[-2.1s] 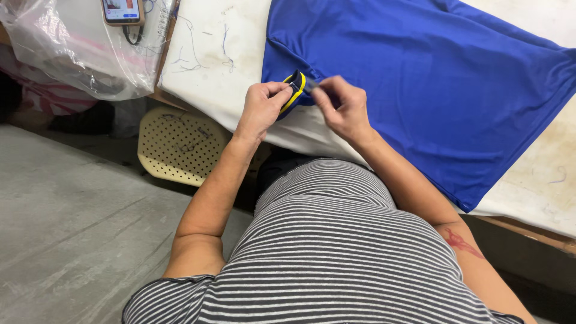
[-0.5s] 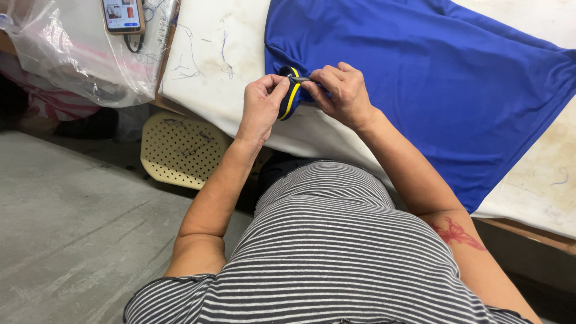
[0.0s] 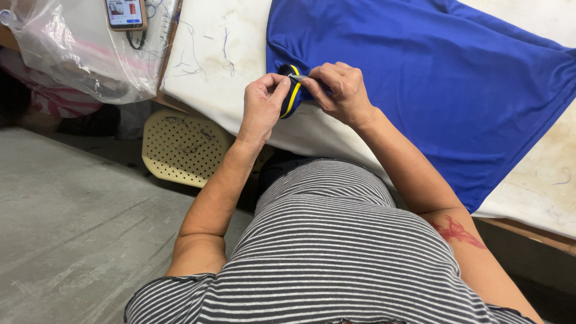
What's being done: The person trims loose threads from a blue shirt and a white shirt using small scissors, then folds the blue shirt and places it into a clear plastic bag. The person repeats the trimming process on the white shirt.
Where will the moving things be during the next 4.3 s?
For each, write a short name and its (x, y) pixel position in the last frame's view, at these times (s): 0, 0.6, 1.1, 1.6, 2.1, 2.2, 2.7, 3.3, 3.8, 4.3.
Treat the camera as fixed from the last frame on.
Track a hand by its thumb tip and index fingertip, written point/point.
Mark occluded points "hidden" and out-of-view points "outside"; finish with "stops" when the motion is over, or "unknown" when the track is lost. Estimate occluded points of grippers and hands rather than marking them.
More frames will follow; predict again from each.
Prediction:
blue shirt: (412, 77) (412, 77) (411, 78) (416, 76) (431, 73) (432, 74) (424, 79) (434, 81) (444, 84) (439, 84)
small thread scissors: (308, 81) (313, 77) (306, 82) (380, 60) (387, 88) (389, 112) (421, 125) (364, 66) (346, 47) (356, 33)
left hand: (288, 78)/(293, 84) (284, 77)/(290, 80) (284, 80)/(290, 84) (282, 139)/(282, 135) (280, 35)/(287, 12) (276, 86)/(287, 69) (287, 22)/(279, 26) (312, 43)/(304, 25) (326, 49)/(321, 25) (321, 45)/(321, 27)
right hand: (303, 82)/(313, 79) (306, 80)/(314, 74) (302, 86)/(311, 81) (373, 57)/(383, 62) (380, 89)/(391, 89) (381, 111)/(393, 110) (414, 126)/(425, 124) (348, 62)/(349, 62) (335, 47)/(339, 51) (348, 37)/(349, 43)

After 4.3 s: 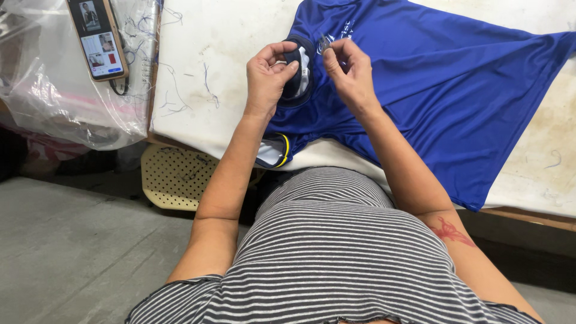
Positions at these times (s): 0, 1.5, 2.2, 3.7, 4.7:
blue shirt: (419, 83) (418, 79) (418, 79) (395, 78) (288, 54)
small thread scissors: (329, 49) (310, 66) (307, 64) (533, 113) (448, 46)
left hand: (298, 63)/(295, 46) (299, 59)/(288, 40) (298, 62)/(287, 43) (222, 54)/(218, 55) (375, 159)/(378, 145)
right hand: (323, 53)/(324, 58) (314, 61)/(309, 80) (313, 62)/(307, 83) (526, 112)/(536, 113) (429, 47)/(444, 51)

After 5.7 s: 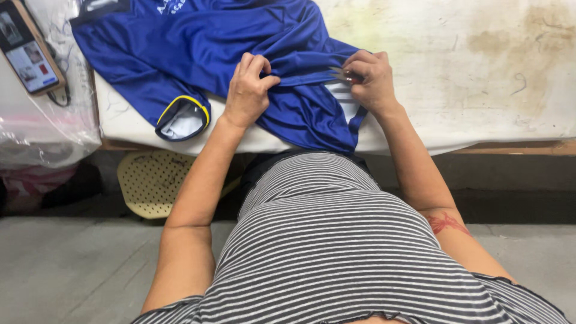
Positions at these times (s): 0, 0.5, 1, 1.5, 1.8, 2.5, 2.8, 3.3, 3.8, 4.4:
blue shirt: (243, 50) (234, 50) (229, 46) (228, 42) (230, 42) (234, 41) (234, 40) (233, 41) (234, 47) (233, 49)
small thread scissors: (347, 76) (345, 113) (330, 95) (322, 91) (322, 91) (323, 88) (323, 87) (322, 84) (320, 92) (347, 71)
left hand: (268, 84)/(277, 79) (294, 84)/(289, 72) (297, 81)/(281, 61) (300, 81)/(281, 60) (300, 81)/(282, 61) (305, 77)/(285, 56) (304, 77)/(285, 56) (305, 75)/(285, 53) (304, 81)/(284, 53) (302, 73)/(297, 50)
right hand: (355, 76)/(347, 72) (352, 113)/(342, 106) (318, 101)/(329, 93) (316, 95)/(326, 90) (316, 95)/(326, 90) (318, 92)/(329, 86) (319, 89)/(329, 87) (318, 87)/(329, 85) (315, 89)/(317, 80) (338, 75)/(348, 75)

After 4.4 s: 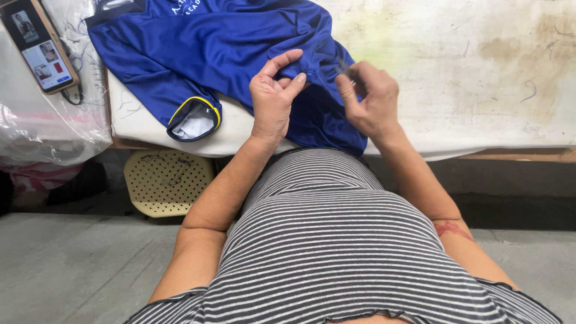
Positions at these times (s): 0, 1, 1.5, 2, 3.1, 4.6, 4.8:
blue shirt: (239, 50) (234, 52) (267, 44) (260, 47) (273, 32) (310, 56) (304, 62)
small thread scissors: (349, 74) (339, 83) (448, 14) (366, 135) (504, 49) hidden (492, 63)
left hand: (305, 75)/(301, 52) (301, 82)/(297, 56) (259, 76)/(273, 63) (336, 85)/(334, 81) (199, 124)/(183, 101) outside (183, 20)/(171, 21)
right hand: (341, 77)/(351, 78) (326, 93)/(338, 87) (430, 18)/(436, 13) (355, 139)/(349, 121) (492, 55)/(521, 41) outside (429, 2)/outside

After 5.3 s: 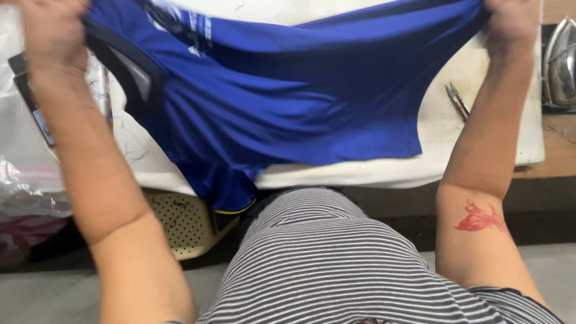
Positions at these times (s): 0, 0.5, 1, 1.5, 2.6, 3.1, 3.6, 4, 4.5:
blue shirt: (297, 85) (303, 39) (293, 90) (292, 92) (295, 19) (290, 68) (293, 72) (296, 84) (294, 84)

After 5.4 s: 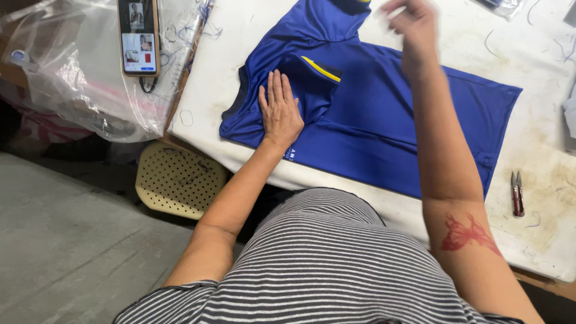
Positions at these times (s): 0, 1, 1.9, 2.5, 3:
left hand: (298, 100)/(282, 74) (298, 96)/(284, 69) (299, 96)/(291, 68) (265, 91)/(260, 72) (229, 123)/(221, 120)
right hand: (373, 21)/(377, 15) (313, 76)/(328, 75) (317, 63)/(323, 54) (309, 143)/(296, 136) (470, 196)/(483, 205)

